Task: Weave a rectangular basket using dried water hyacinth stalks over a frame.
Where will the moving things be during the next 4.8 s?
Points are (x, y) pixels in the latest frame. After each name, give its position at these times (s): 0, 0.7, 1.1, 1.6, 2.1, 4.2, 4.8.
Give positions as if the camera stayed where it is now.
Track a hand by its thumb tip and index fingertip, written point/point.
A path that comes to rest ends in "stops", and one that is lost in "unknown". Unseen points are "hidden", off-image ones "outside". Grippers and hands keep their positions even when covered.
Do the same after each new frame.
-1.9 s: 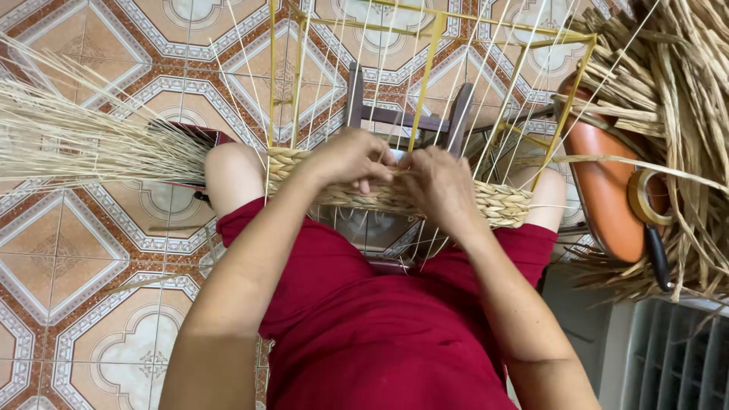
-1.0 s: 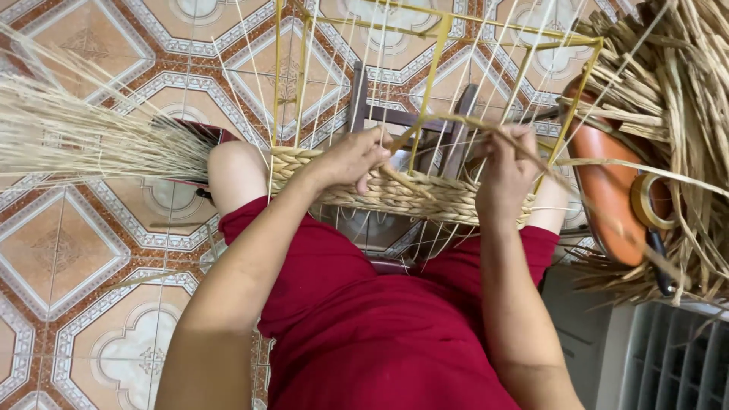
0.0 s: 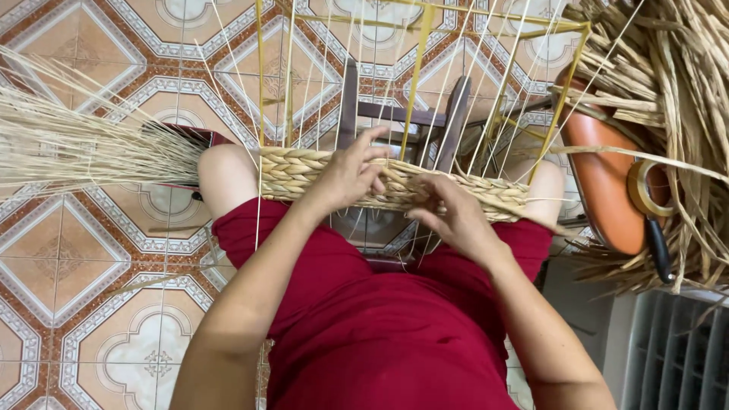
tan water hyacinth stalk: (467, 198) (415, 176) (426, 188) (473, 246) stops
broad pale water hyacinth stalk: hidden hidden hidden hidden hidden (574, 232) (479, 208)
left hand: (381, 162)/(386, 132) (400, 155)/(398, 158) (394, 157)/(400, 157) (353, 173)/(360, 164) (351, 189)/(360, 180) (449, 180)/(460, 173) (372, 130)/(379, 125)
right hand: (415, 210)/(418, 182) (419, 153)/(424, 127) (431, 179)/(434, 181) (601, 165)/(595, 159) (650, 118)/(674, 111) unknown

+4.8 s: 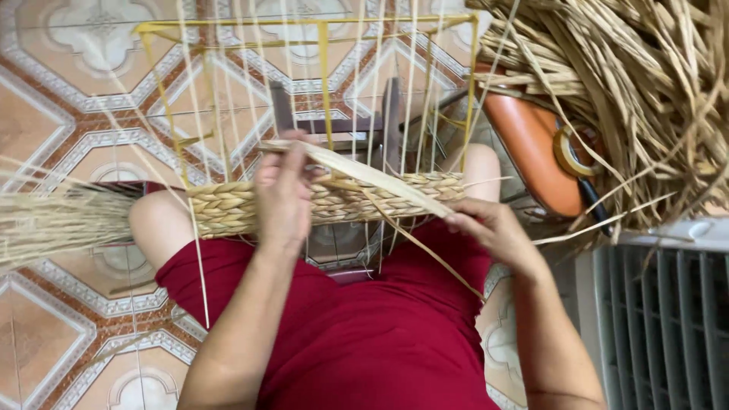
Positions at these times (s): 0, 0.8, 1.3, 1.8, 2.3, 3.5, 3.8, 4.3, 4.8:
long tapered water hyacinth stalk: hidden hidden outside (435, 263) (441, 270) (420, 213) (398, 187) (429, 221) (458, 192)
left hand: (298, 150)/(304, 143) (403, 192)/(415, 184) (394, 197)/(404, 190) (462, 207)/(469, 198) (398, 149)/(413, 149) (397, 191)/(398, 168) (398, 194)/(401, 183) (342, 175)/(342, 169) (331, 170)/(331, 166)
right hand: (452, 220)/(444, 211) (488, 314)/(486, 315) (688, 132)/(708, 131) (452, 286)/(447, 278) (482, 263)/(472, 253) (424, 215)/(430, 212) (400, 192)/(403, 166) (434, 147)/(428, 141) (355, 171)/(359, 163)

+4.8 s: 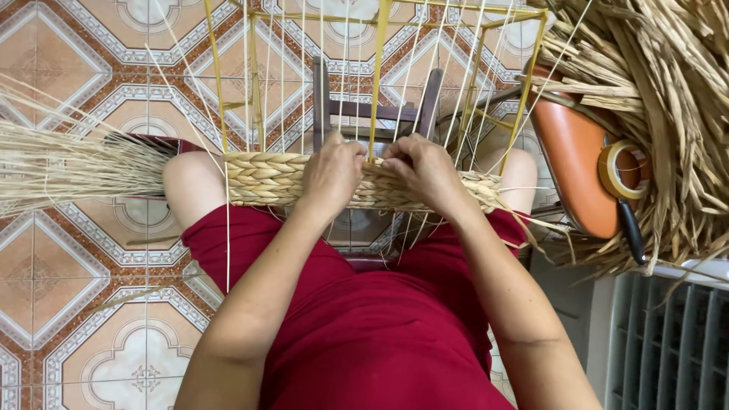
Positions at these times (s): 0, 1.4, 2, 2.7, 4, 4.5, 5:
long tapered water hyacinth stalk: (490, 200) (480, 190) (480, 192) (446, 98) (472, 186) (470, 126) (508, 158)
left hand: (362, 160)/(362, 155) (366, 154)/(366, 164) (373, 188)/(392, 160) (379, 165)/(380, 161) (393, 151)/(393, 152) (403, 161)/(396, 160) (399, 160)/(402, 155)
right hand: (388, 164)/(392, 157) (381, 162)/(380, 150) (411, 187)/(417, 179) (401, 141)/(401, 134) (415, 215)/(425, 187) (425, 164)/(419, 157) (418, 150)/(412, 137)

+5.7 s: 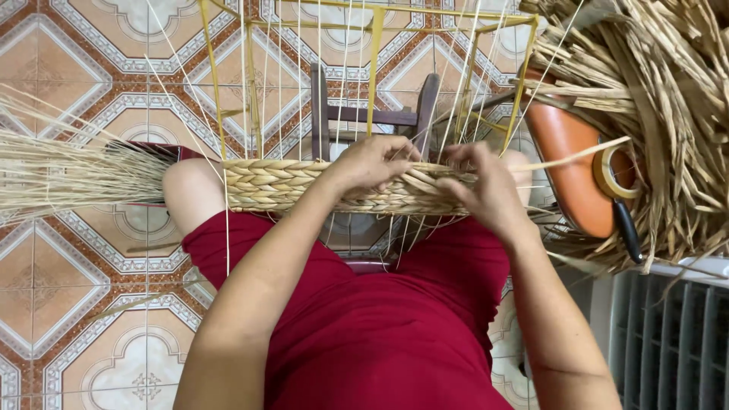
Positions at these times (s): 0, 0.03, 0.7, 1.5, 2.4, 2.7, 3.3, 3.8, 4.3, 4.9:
long tapered water hyacinth stalk: (524, 167) (524, 172) (517, 184) (520, 188) (535, 216) (539, 217) (530, 148) (527, 139) (543, 164) (544, 172)
left hand: (409, 164)/(412, 164) (411, 163)/(414, 165) (405, 155)/(400, 147) (408, 166)/(405, 164) (427, 154)/(425, 160) (414, 148)/(404, 135) (435, 169)/(427, 169) (425, 162)/(422, 155) (431, 169)/(435, 168) (415, 146)/(411, 140)
right hand: (443, 179)/(458, 158) (441, 184)/(453, 162) (409, 197)/(413, 193) (429, 155)/(426, 143) (459, 180)/(470, 175) (443, 211)/(450, 178) (511, 151)/(515, 140) (467, 127)/(464, 130) (476, 166)/(487, 154) (472, 196)/(477, 188)

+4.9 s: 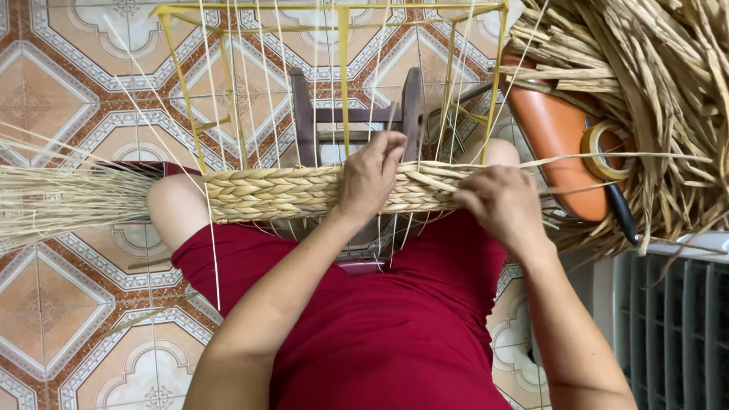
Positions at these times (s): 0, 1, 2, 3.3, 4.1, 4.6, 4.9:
long tapered water hyacinth stalk: (530, 164) (584, 192) (558, 200) stops
thick golden water hyacinth stalk: hidden hidden hidden (629, 175) (539, 213) (564, 273) (454, 199)
left hand: (402, 145)/(398, 139) (421, 162)/(417, 163) (395, 149)/(400, 137) (421, 171)/(424, 158) (421, 189)/(423, 178) (394, 178)/(396, 151) (414, 229)/(412, 231)
right hand: (463, 191)/(468, 182) (448, 147)/(444, 151) (617, 109)/(628, 99) (671, 187)/(662, 183) (438, 197)/(437, 178) (473, 207)/(471, 188) (464, 206)/(461, 192)

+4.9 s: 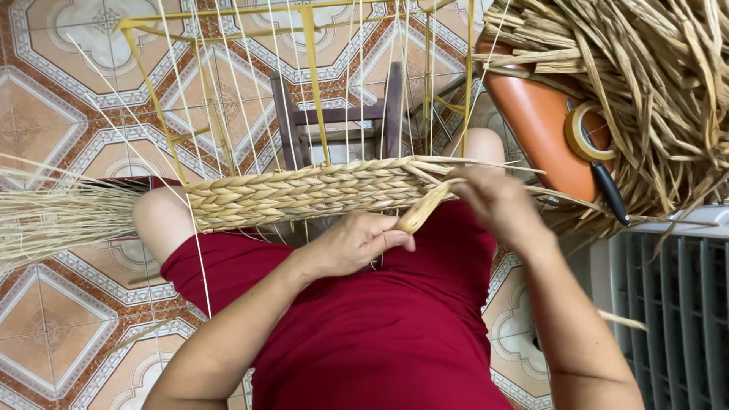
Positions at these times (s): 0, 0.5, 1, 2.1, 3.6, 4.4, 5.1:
thick golden water hyacinth stalk: (439, 194) (413, 226) (442, 234) hidden (526, 176) (531, 169) (499, 151)
left hand: (400, 226)/(400, 228) (404, 227)/(396, 223) (365, 239)/(369, 249) outside/(349, 402) (407, 159)/(405, 148) (403, 158)/(395, 159) (423, 161)/(435, 155)
right hand: (449, 199)/(446, 186) (419, 243)/(428, 236) (462, 232)/(472, 231) outside/(517, 394) (430, 160)/(432, 149) (413, 165)/(421, 155) (486, 149)/(479, 138)

